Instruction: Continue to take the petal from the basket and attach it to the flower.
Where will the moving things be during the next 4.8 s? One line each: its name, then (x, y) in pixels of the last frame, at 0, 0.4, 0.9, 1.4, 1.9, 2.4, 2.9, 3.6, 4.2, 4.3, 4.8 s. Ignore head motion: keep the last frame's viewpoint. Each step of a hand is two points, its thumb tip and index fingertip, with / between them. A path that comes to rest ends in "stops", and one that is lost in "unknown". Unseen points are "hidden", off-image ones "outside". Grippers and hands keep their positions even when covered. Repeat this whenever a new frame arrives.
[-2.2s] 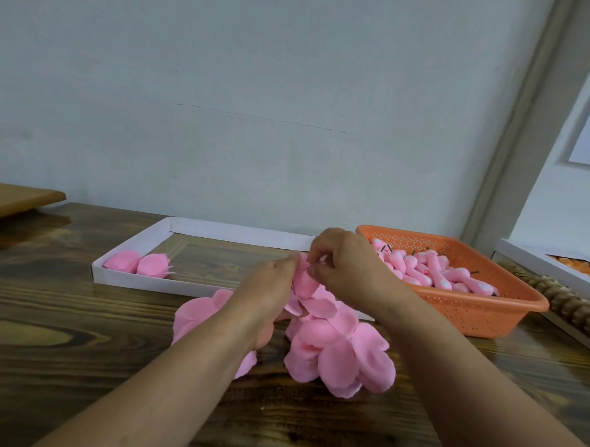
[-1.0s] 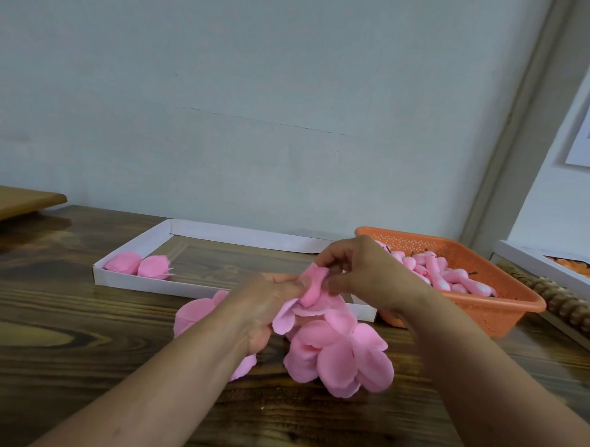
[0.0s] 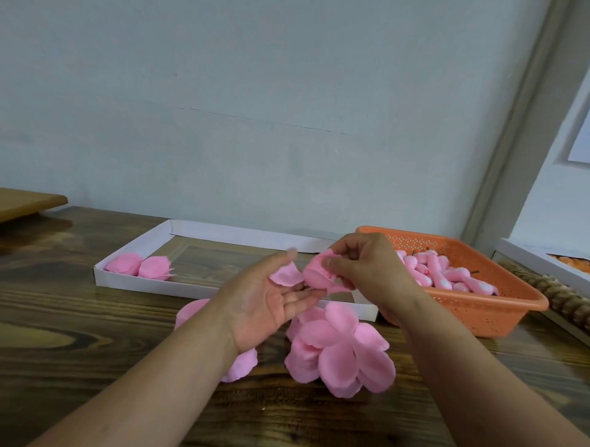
pink artificial rose: (317, 273) (304, 292) (301, 295) (303, 272) (294, 279) (287, 280) (305, 278) (306, 282) (314, 270) (312, 271) (297, 284)
left hand: (299, 253)/(312, 268) (291, 282)/(302, 290) (288, 271)/(305, 289) (291, 280)/(293, 267) (282, 274)/(290, 276) (273, 271)/(283, 274) (297, 267)/(304, 255) (308, 271)/(309, 263) (299, 266)/(307, 268) (301, 283)/(310, 279) (282, 270)/(304, 273)
right hand: (324, 264)/(328, 263) (308, 284)/(304, 286) (308, 279)/(294, 289) (322, 256)/(312, 259) (312, 264)/(302, 274) (303, 271)/(287, 282) (311, 261)/(303, 266) (312, 271)/(314, 275) (330, 263)/(330, 268) (328, 262)/(329, 267) (307, 272)/(289, 273)

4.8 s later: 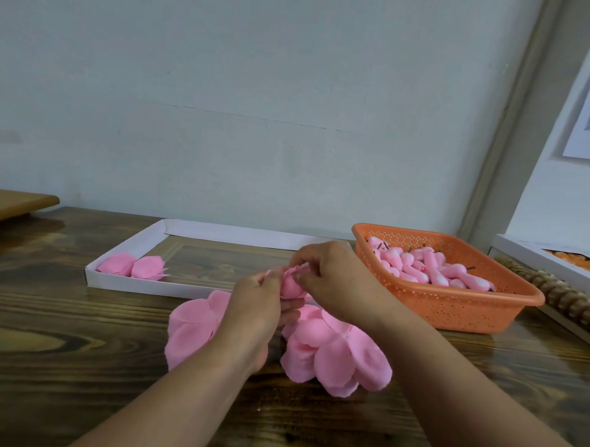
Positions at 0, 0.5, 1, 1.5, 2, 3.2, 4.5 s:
pink artificial rose: (292, 283) (292, 293) (289, 295) (297, 270) (302, 269) (303, 294) (310, 283)
left hand: (277, 268)/(299, 271) (276, 259)/(301, 281) (272, 238)/(318, 285) (273, 244)/(305, 257) (294, 288)/(304, 271) (297, 281)/(307, 281) (308, 276)/(330, 289)
right hand: (302, 270)/(284, 272) (294, 277)/(278, 283) (285, 282)/(277, 274) (298, 253)/(294, 258) (307, 256)/(308, 260) (316, 277)/(296, 289) (315, 266)/(306, 271)

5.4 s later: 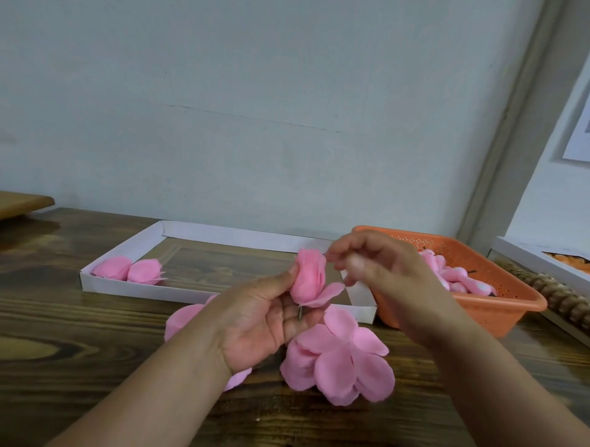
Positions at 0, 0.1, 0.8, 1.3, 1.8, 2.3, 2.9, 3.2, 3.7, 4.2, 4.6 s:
pink artificial rose: (310, 277) (309, 278) (314, 287) (313, 280) (314, 276) (318, 278) (325, 278) (327, 271) stops
left hand: (304, 269)/(331, 276) (306, 266)/(331, 273) (317, 277)/(332, 281) (322, 282)/(338, 278) (314, 276)/(334, 282) (314, 274)/(337, 282) (314, 271)/(345, 278) (317, 259)/(343, 272) (323, 273)/(347, 274) (323, 274)/(345, 277) (323, 274)/(349, 274)
right hand: (332, 267)/(327, 255) (322, 335)/(311, 278) (306, 297)/(305, 300) (315, 274)/(316, 275) (314, 270)/(320, 273) (319, 279)/(322, 281) (320, 299)/(330, 278) (318, 303)/(346, 270) (316, 294)/(342, 243) (321, 293)/(346, 259) (317, 296)/(333, 259)

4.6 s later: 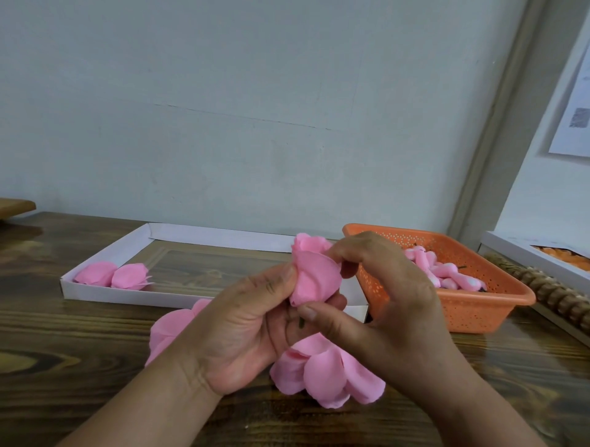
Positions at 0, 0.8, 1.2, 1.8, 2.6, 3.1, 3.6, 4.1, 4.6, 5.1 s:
pink artificial rose: (314, 270) (314, 272) (311, 269) (311, 272) (294, 262) (299, 271) (271, 284) (267, 282) (279, 279) (285, 285)
left hand: (306, 278)/(335, 275) (315, 276)/(328, 291) (313, 267)/(326, 282) (309, 268)/(328, 286) (298, 263)/(320, 258) (309, 269)/(328, 292) (318, 287)/(344, 274) (295, 258)/(315, 275) (324, 291)/(335, 291) (325, 283)/(332, 276)
right hand: (302, 300)/(319, 260) (329, 275)/(337, 293) (322, 273)/(326, 284) (326, 277)/(335, 286) (283, 287)/(296, 268) (300, 279)/(308, 287) (282, 320)/(277, 299) (283, 307)/(278, 287) (272, 324)/(267, 285) (299, 318)/(289, 303)

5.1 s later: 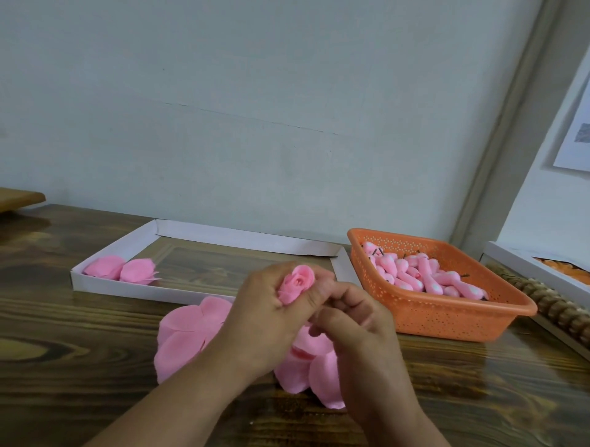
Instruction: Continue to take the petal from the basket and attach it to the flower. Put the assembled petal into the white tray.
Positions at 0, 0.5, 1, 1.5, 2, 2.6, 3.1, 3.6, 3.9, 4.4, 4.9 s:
pink artificial rose: (296, 285) (298, 285) (261, 270) (171, 234) (154, 239) (151, 275) (153, 270) (157, 277) (158, 282) (158, 280) (158, 277)
left hand: (337, 284)/(342, 278) (334, 279)/(309, 303) (279, 231)/(279, 270) (192, 213)/(186, 228) (156, 226)/(151, 241) (145, 267)/(155, 271) (163, 243)/(159, 255) (155, 268)/(159, 273) (155, 270)/(156, 281) (179, 265)/(169, 268) (228, 289)/(227, 271)
right hand: (308, 317)/(299, 303) (325, 302)/(321, 305) (331, 296)/(330, 300) (334, 294)/(333, 290) (331, 297)/(332, 288) (322, 302)/(323, 307) (316, 306)/(312, 299) (313, 308)/(312, 311) (314, 307)/(313, 312) (314, 306)/(313, 313) (355, 264)/(350, 262)

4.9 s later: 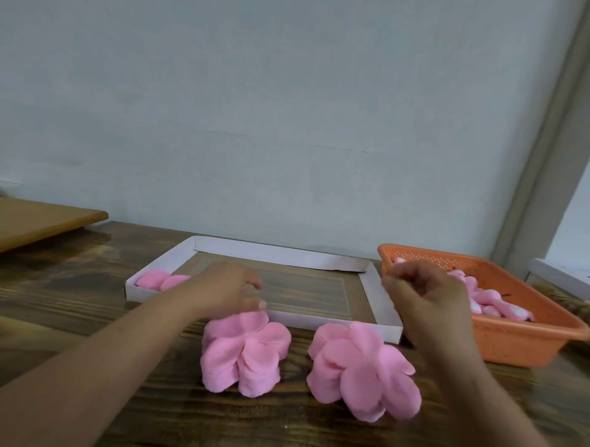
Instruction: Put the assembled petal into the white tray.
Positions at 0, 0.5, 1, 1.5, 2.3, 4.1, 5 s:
left hand: (264, 300)/(263, 284) (254, 314)/(263, 302) (253, 310)/(263, 304) (254, 308)/(270, 298) (251, 306)/(259, 311) (265, 303)/(267, 311) (253, 319)/(251, 322)
right hand: (385, 279)/(380, 278) (476, 308)/(482, 307) (469, 305)/(471, 301) (461, 304)/(459, 290) (452, 307)/(460, 290) (473, 295)/(468, 297) (473, 283)/(476, 289)

